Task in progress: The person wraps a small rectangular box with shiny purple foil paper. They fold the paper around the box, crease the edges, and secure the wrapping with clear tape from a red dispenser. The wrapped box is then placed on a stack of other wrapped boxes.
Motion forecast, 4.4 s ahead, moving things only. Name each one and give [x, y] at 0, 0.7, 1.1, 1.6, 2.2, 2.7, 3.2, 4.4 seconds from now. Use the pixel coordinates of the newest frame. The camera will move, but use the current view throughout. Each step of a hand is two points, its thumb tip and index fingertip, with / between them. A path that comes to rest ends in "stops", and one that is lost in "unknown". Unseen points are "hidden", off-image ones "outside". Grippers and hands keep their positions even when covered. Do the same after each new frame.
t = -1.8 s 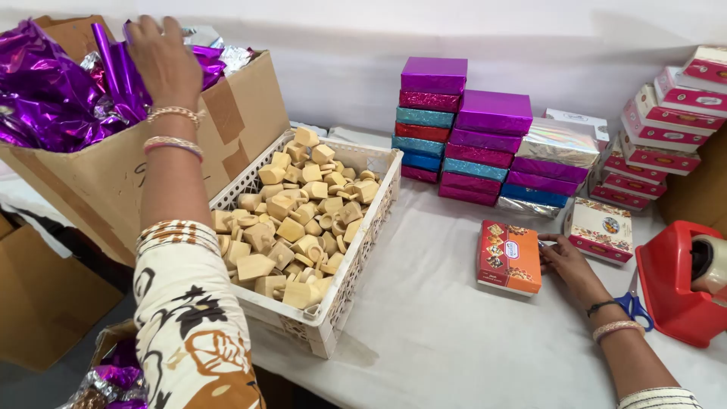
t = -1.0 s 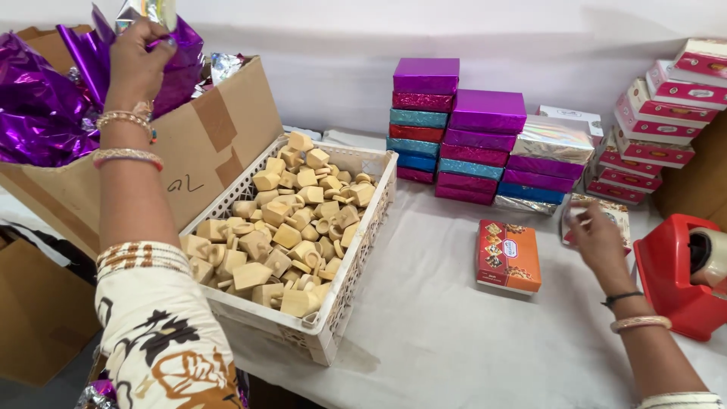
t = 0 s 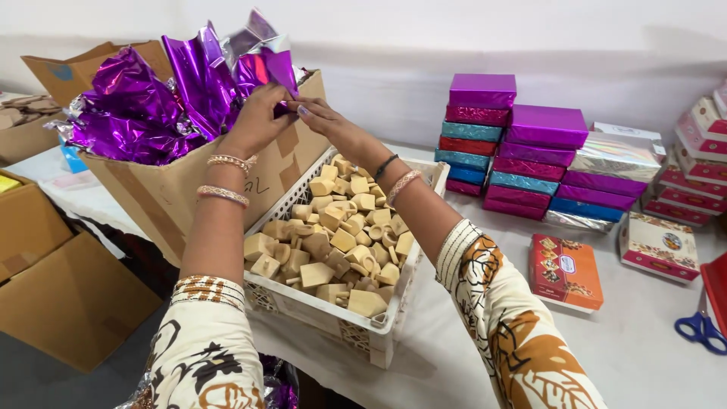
purple and silver foil sheet: [259, 59] [319, 77] [371, 84] [525, 104] [546, 167] [545, 183] [512, 232] [539, 241]
left hand: [293, 113]/[287, 102] [278, 125]/[265, 92] [262, 114]/[243, 100] [253, 111]/[245, 127] [312, 93]/[290, 68] [564, 222]/[565, 215] [579, 287]/[580, 281] [575, 316]/[585, 275]
right hand: [302, 114]/[286, 105] [398, 106]/[371, 103] [505, 117]/[467, 113] [668, 212]/[614, 196] [692, 277]/[645, 254] [717, 272]/[673, 256] [640, 283]/[630, 269] [609, 280]/[601, 270]

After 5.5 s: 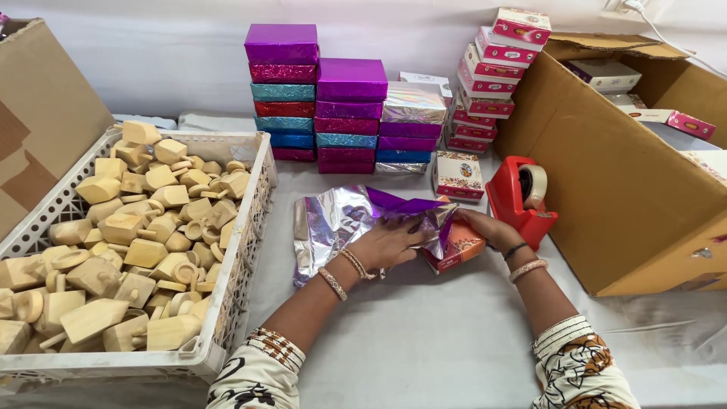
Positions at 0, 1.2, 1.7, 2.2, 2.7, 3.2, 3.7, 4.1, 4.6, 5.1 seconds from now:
purple and silver foil sheet: [361, 225] [367, 243] [399, 280] [334, 194] [346, 160] [345, 160] [363, 146] [362, 154] [377, 153] [412, 144]
small orange box with white underside: [457, 244] [469, 211] [450, 212] [436, 232] [456, 241] stops
left hand: [411, 253]/[432, 232] [439, 321]/[426, 278] [471, 297]/[492, 284] [382, 169]/[390, 168] [389, 120]/[405, 115] [364, 114]/[376, 100] [366, 117]/[382, 104] [370, 120]/[378, 112] [378, 126]/[386, 115] [410, 121]/[428, 114]
right hand: [458, 209]/[446, 217] [481, 191]/[475, 195] [460, 194]/[454, 199] [439, 213]/[449, 209] [370, 239]/[372, 210] [384, 199]/[372, 193] [364, 222]/[357, 211] [379, 221]/[370, 217] [400, 207]/[382, 204] [407, 199]/[385, 199]

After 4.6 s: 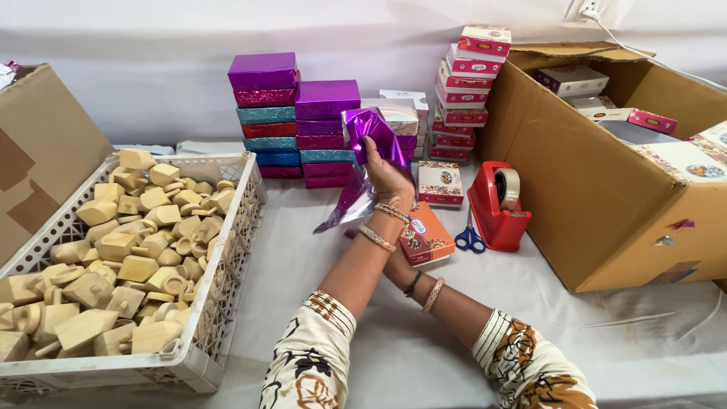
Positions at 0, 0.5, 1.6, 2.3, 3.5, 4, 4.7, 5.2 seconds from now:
purple and silver foil sheet: [366, 165] [398, 154] [404, 164] [349, 220] [351, 231] [348, 234] [341, 237] [346, 241]
small orange box with white underside: [424, 234] [424, 234] [424, 234] hidden [405, 217] [412, 202] [265, 190] [307, 218]
left hand: [364, 139]/[373, 129] [394, 132]/[411, 125] [358, 166]/[373, 156] [358, 219]/[355, 199] [402, 250]/[390, 208] [400, 261]/[395, 232] [407, 267]/[408, 243] [408, 271]/[405, 266]
right hand: [387, 213]/[370, 212] [395, 206]/[375, 207] [435, 162]/[423, 158] [384, 209]/[401, 180] [420, 208]/[422, 200] [456, 191]/[462, 180] [365, 204]/[357, 173] [385, 235]/[376, 218]

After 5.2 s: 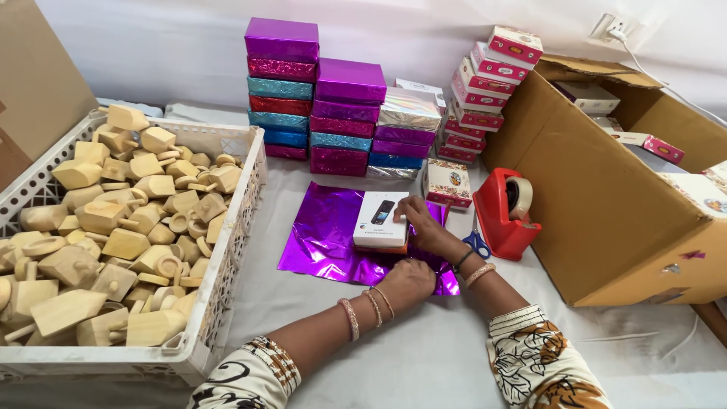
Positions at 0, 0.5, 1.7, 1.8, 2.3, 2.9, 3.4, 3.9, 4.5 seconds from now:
purple and silver foil sheet: [358, 239] [361, 246] [371, 246] [370, 246] [344, 237] [348, 241] [346, 236] [345, 239] [355, 242]
small orange box with white underside: [382, 222] [382, 225] [386, 230] [385, 230] [383, 232] [370, 235] stops
left hand: [421, 276]/[418, 270] [371, 218]/[359, 194] [377, 226]/[380, 206] [376, 226]/[380, 206] [376, 229]/[374, 205] [364, 213]/[365, 198] [373, 231]/[369, 205] [369, 230]/[369, 209] [368, 222]/[372, 210]
right hand: [400, 237]/[396, 219] [401, 217]/[404, 207] [424, 226]/[434, 210] [424, 230]/[432, 208] [400, 194]/[403, 180] [377, 198]/[376, 193] [389, 196]/[385, 190] [378, 229]/[386, 217] [373, 262]/[379, 241]

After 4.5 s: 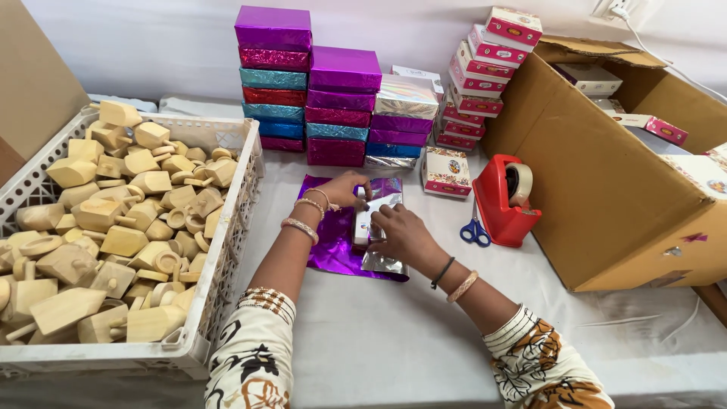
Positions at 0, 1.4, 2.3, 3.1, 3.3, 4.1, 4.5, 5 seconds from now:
purple and silver foil sheet: [352, 229] [363, 234] [371, 222] [371, 218] [373, 218] [368, 229] stops
small orange box with white underside: [373, 222] [390, 217] [394, 216] [395, 212] [396, 213] [392, 221] stops
piece of clear tape: hidden hidden [532, 204] [535, 217] [534, 217] [385, 196] stops
left hand: [365, 209]/[369, 196] [371, 215]/[381, 208] [381, 210]/[378, 206] [384, 207]/[374, 204] [381, 207]/[381, 203] [376, 208]/[376, 203] [376, 207]/[380, 194] [375, 208]/[380, 185]
right hand: [371, 250]/[377, 228] [419, 224]/[418, 209] [543, 202]/[537, 205] [539, 218]/[539, 222] [534, 222]/[534, 224] [387, 203]/[391, 204] stops

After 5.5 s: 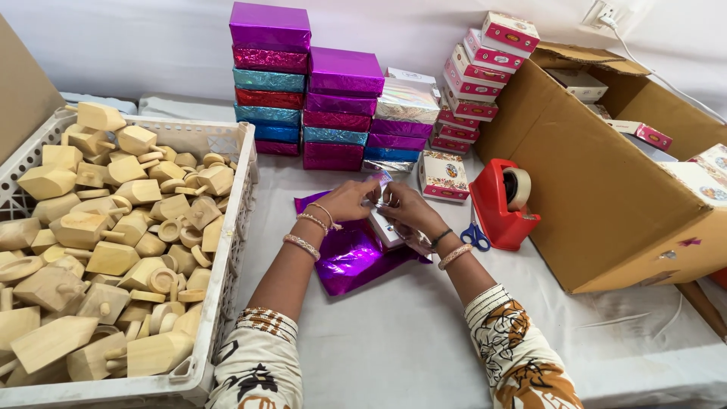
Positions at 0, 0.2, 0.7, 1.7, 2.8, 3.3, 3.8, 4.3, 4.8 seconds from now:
left hand: [369, 210]/[382, 187] [373, 201]/[382, 195] [363, 211]/[381, 199] [360, 198]/[377, 188] [365, 202]/[373, 204] [366, 202]/[372, 201] [367, 201]/[373, 200] [367, 208]/[377, 211] [332, 207]/[311, 180]
right hand: [379, 210]/[386, 198] [380, 206]/[384, 199] [388, 198]/[389, 195] [380, 205]/[378, 200] [393, 198]/[390, 192] [381, 208]/[383, 205] [385, 205]/[393, 196] [389, 201]/[388, 199] [391, 214]/[390, 205]

